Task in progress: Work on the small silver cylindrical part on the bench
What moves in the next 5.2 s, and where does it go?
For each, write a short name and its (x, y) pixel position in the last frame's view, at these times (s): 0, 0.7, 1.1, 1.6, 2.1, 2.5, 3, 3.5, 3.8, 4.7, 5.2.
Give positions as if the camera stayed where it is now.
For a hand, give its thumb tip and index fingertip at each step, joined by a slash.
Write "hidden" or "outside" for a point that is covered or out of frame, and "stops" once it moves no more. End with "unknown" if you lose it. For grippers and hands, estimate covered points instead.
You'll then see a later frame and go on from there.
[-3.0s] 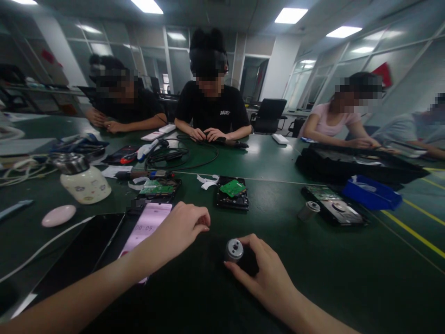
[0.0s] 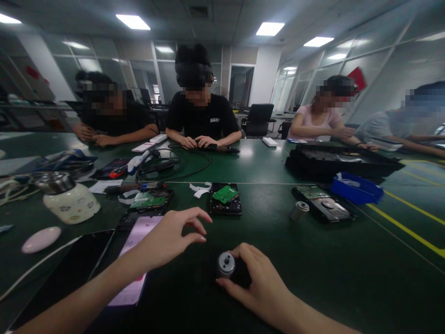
small silver cylindrical motor: (226, 264) (226, 267) (226, 266) (224, 269) (218, 277) (229, 281) (229, 270) (227, 276) (225, 276) (228, 273) (229, 272)
left hand: (203, 241)/(211, 229) (222, 259)/(236, 255) (223, 259)/(235, 255) (233, 288)/(229, 254) (236, 286)/(233, 268) (238, 298)/(236, 274) (237, 290)/(232, 268) (234, 290)/(232, 269) (234, 288)/(233, 270) (236, 289)/(231, 275) (236, 290)/(232, 275)
right hand: (223, 282)/(228, 264) (223, 280)/(226, 263) (223, 281)/(226, 265) (229, 280)/(224, 257) (220, 269)/(220, 254) (255, 245)/(252, 242) (252, 248)/(249, 246) (226, 267)/(220, 262) (228, 275)/(223, 268) (250, 252)/(246, 249) (251, 250)/(244, 244)

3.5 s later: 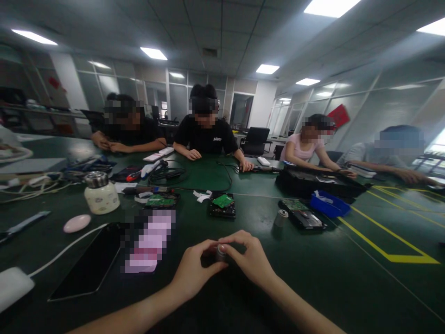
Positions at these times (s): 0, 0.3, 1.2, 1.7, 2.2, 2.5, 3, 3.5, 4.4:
left hand: (225, 264)/(225, 250) (226, 262)/(226, 251) (227, 263)/(224, 254) (227, 263)/(225, 254) (224, 262)/(227, 250) (223, 263)/(225, 248) (217, 259)/(222, 243) (222, 253)/(223, 253) (223, 254)/(225, 253)
right hand: (221, 245)/(217, 242) (223, 248)/(219, 245) (238, 239)/(236, 239) (239, 237)/(235, 234) (227, 245)/(221, 241) (226, 246)/(217, 241) (222, 261)/(221, 251) (221, 266)/(224, 257) (221, 266)/(224, 259)

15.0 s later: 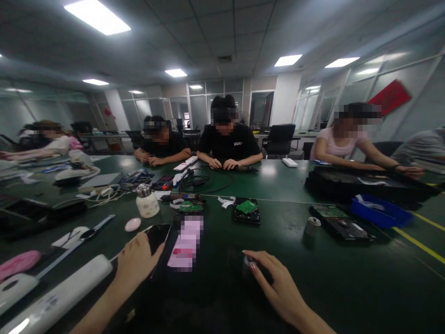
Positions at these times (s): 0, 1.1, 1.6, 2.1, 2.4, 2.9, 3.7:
left hand: (163, 239)/(150, 240) (249, 257)/(253, 253) (247, 250)/(248, 248) (236, 253)/(244, 252) (236, 252)/(246, 248) (239, 250)/(244, 250) (249, 264)/(257, 278)
right hand: (253, 266)/(244, 252) (249, 275)/(245, 260) (243, 270)/(245, 259) (245, 269)/(247, 254) (246, 269)/(247, 253) (248, 269)/(248, 258) (249, 275)/(253, 272)

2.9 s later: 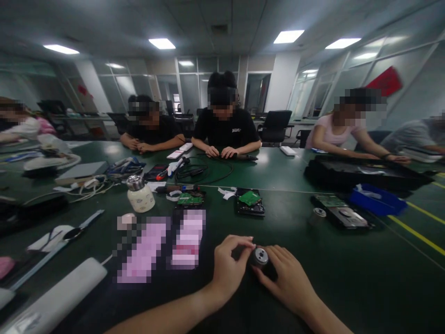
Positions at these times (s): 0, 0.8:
left hand: (249, 247)/(255, 248) (262, 263)/(272, 279)
right hand: (258, 265)/(257, 254) (258, 271)/(262, 267)

